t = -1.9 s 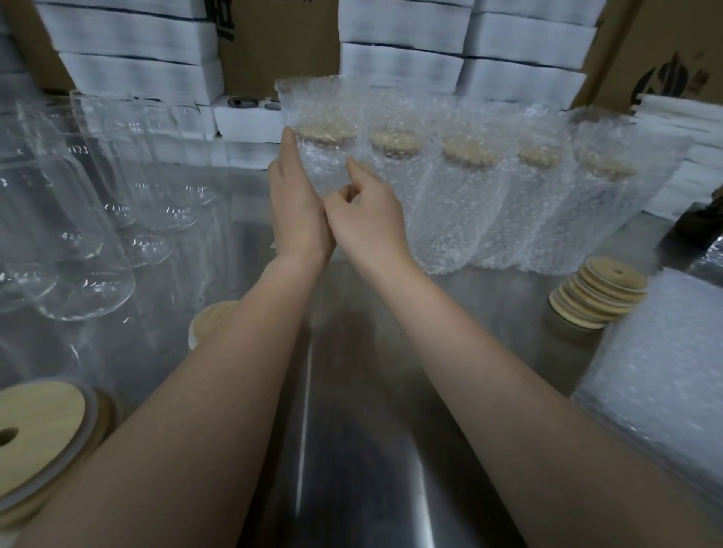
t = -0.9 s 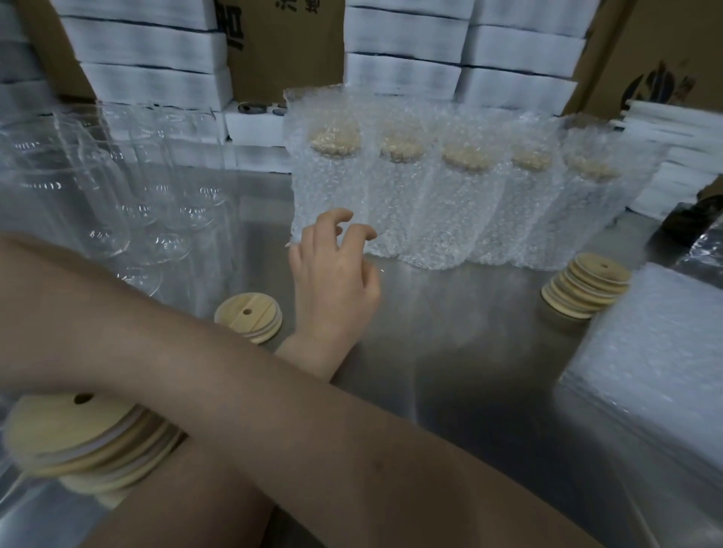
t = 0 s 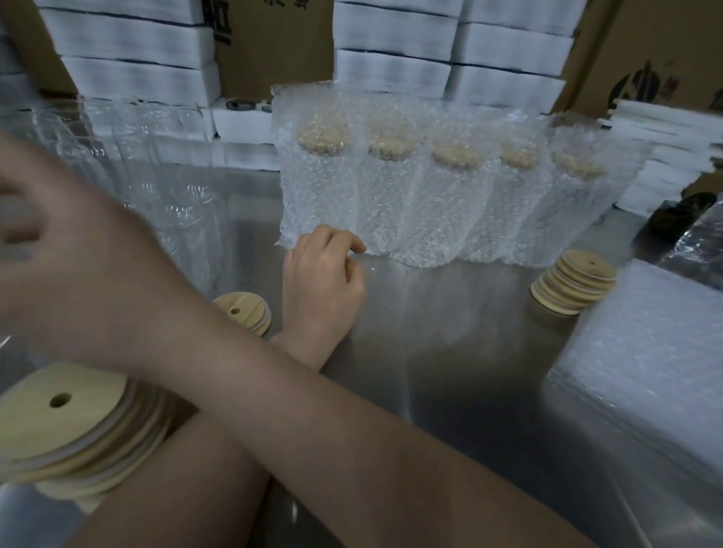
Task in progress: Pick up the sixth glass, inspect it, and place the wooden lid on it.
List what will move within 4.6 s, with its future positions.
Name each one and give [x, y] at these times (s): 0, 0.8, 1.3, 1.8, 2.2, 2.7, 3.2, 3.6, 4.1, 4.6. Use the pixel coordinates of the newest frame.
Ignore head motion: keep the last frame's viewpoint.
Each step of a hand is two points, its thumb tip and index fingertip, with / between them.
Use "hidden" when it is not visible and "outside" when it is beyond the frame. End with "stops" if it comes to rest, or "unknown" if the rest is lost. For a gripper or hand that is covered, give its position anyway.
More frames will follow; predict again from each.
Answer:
clear drinking glass: hidden [437, 263] [440, 261] [418, 247] [424, 246] [417, 257] [407, 258] [424, 248] [423, 250] [426, 254]

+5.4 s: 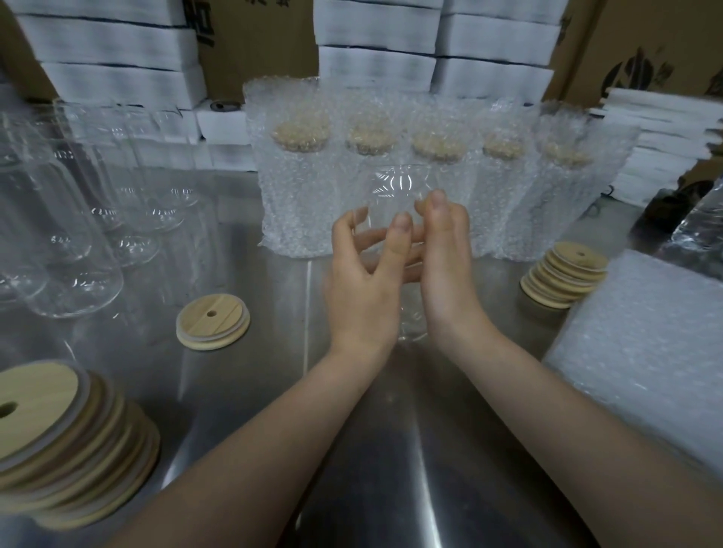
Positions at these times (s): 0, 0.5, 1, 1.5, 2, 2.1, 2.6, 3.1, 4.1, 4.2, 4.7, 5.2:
clear drinking glass: [402, 246] [412, 256] [417, 259] [412, 231] [400, 241] [400, 241] [406, 244] [389, 221] [406, 243] [411, 242] [330, 227] [347, 236]
left hand: [407, 219]/[379, 205] [350, 212]/[388, 205] [375, 202]/[411, 227] [461, 268]/[397, 184] [401, 271]/[402, 200] [391, 271]/[401, 199] [383, 264]/[390, 193] [428, 249]/[347, 195] [427, 269]/[388, 196] [430, 271]/[386, 194] [305, 188]/[292, 210] [315, 202]/[332, 221]
right hand: [435, 193]/[414, 212] [441, 209]/[413, 229] [446, 186]/[413, 182] [434, 208]/[426, 183] [429, 213]/[433, 205] [425, 213]/[436, 205] [441, 207]/[437, 196] [432, 213]/[416, 170] [438, 193]/[448, 211] [447, 192]/[449, 208] [364, 271]/[379, 203] [398, 226]/[399, 203]

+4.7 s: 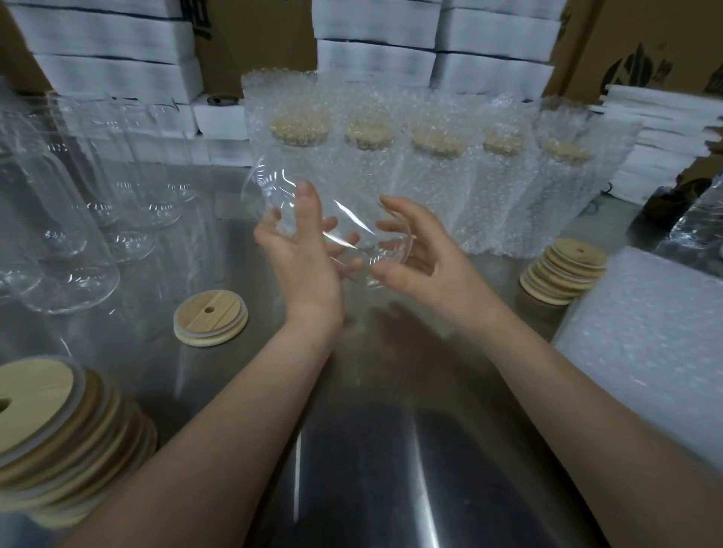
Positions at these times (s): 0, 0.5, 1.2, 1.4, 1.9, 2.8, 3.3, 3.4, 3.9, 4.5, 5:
clear drinking glass: [330, 223] [346, 232] [329, 235] [332, 237] [352, 245] [343, 240] [344, 239] [345, 240] [342, 243] [377, 231] [389, 243]
left hand: [304, 183]/[291, 205] [314, 197]/[331, 216] [273, 205]/[326, 226] [272, 209]/[331, 227] [290, 223]/[353, 226] [339, 195]/[322, 205] [275, 190]/[339, 204] [268, 189]/[339, 203] [273, 209]/[315, 197] [314, 205]/[320, 210] [269, 292]/[259, 270]
right hand: [364, 267]/[379, 198] [399, 221]/[399, 198] [390, 242]/[363, 193] [366, 274]/[359, 192] [358, 230]/[388, 199] [345, 257]/[362, 199] [365, 224]/[359, 213] [384, 224]/[349, 222] [328, 280]/[361, 213] [369, 262]/[389, 203] [376, 272]/[409, 211]

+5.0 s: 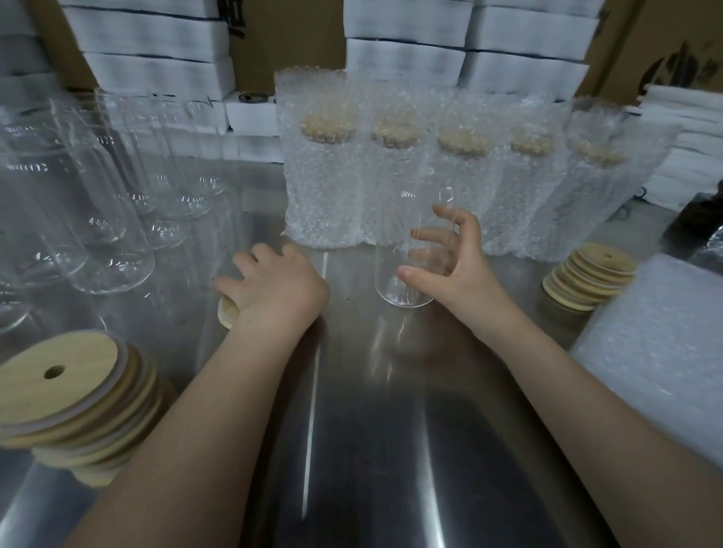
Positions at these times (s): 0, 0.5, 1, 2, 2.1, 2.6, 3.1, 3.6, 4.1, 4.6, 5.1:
clear drinking glass: [411, 240] [444, 215] [444, 215] [444, 215] [444, 215] [444, 215] [444, 215] [444, 215] [444, 215] [433, 229] [412, 230]
round wooden lid: [230, 310] [279, 288] [345, 258] [379, 264] [373, 262] [356, 258] [408, 254] [376, 249] [383, 244] [539, 206] [499, 237]
left hand: [292, 283]/[283, 262] [304, 268]/[313, 251] [336, 230]/[359, 226] [359, 208]/[385, 212] [348, 203]/[378, 208] [331, 198]/[349, 219] [374, 192]/[424, 206] [331, 188]/[387, 189] [329, 192]/[399, 195] [433, 267]/[384, 209] [448, 273]/[380, 203]
right hand: [396, 269]/[432, 210] [431, 228]/[489, 179] [352, 269]/[363, 223] [394, 230]/[374, 219] [386, 240]/[370, 212] [340, 290]/[353, 206] [375, 227]/[408, 219] [376, 246]/[376, 209] [369, 255]/[392, 210] [564, 184]/[570, 194] [514, 225]/[477, 218]

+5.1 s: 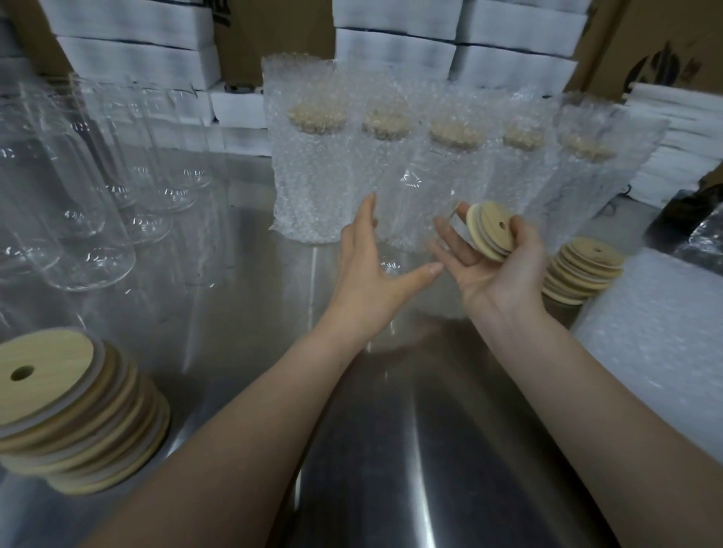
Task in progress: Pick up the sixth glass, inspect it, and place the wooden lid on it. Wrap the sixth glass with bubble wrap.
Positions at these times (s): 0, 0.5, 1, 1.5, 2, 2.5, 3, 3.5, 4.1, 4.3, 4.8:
clear drinking glass: [404, 224] [385, 215] [403, 228] [406, 229] [405, 229] [405, 229] [401, 224] [349, 209] [323, 214] stops
round wooden lid: [493, 230] [475, 220] [487, 202] [464, 201] [462, 202] [459, 201] [452, 193] [355, 145] [323, 147] stops
bubble wrap bag: [662, 332] [662, 332] [662, 332] [662, 332] [662, 332] [662, 332] [662, 332] [662, 332] [636, 336] [635, 336] [630, 319]
left hand: [441, 268]/[371, 196] [414, 255]/[355, 181] [392, 268]/[373, 188] [391, 270]/[377, 187] [391, 270]/[377, 188] [391, 271]/[376, 190] [393, 268]/[372, 188] [394, 234]/[314, 195] [362, 230]/[279, 193] [366, 231]/[266, 175] [405, 225]/[395, 138]
right hand: [506, 219]/[470, 212] [499, 201]/[470, 190] [504, 182]/[494, 155] [464, 194]/[459, 155] [458, 198]/[450, 160] [456, 201]/[447, 160] [453, 195]/[453, 147] [586, 200]/[568, 192] [609, 266]/[622, 260] [619, 268]/[625, 260] [641, 228]/[676, 189]

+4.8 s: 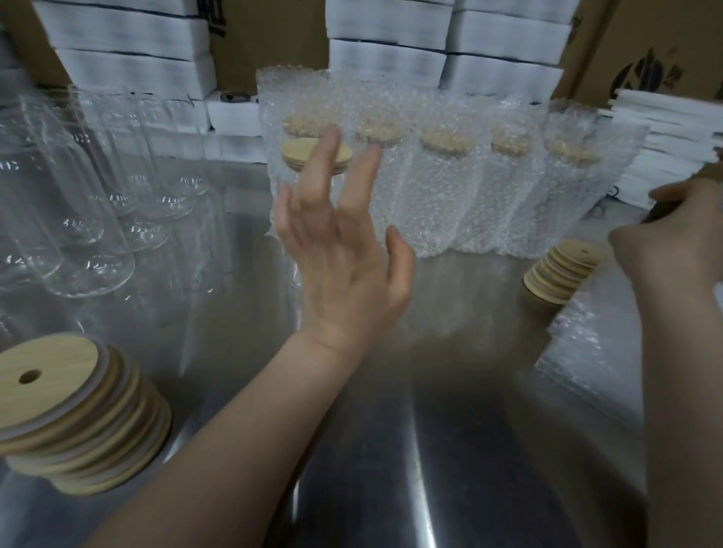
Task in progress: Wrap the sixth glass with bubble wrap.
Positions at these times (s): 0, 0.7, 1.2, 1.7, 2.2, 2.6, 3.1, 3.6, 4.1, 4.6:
bubble wrap bag: [610, 316] [506, 301] [461, 290] [441, 316] [438, 300] [440, 303] [455, 293] [454, 270] [416, 299] [462, 281]
left hand: [397, 230]/[384, 148] [460, 303]/[421, 254] [426, 273]/[404, 267] [415, 251]/[390, 255] [411, 255]/[397, 247] [423, 267]/[391, 251] [414, 265]/[408, 261] [398, 270]/[400, 270] [397, 269]/[420, 281] [384, 277]/[384, 272]
right hand: [624, 229]/[656, 192] [527, 208]/[549, 163] [481, 225]/[488, 194] [381, 292]/[388, 257] [424, 270]/[400, 244] [425, 263]/[403, 243] [450, 239]/[414, 223] [481, 221]/[443, 208] [364, 193]/[384, 120] [287, 211]/[327, 122]

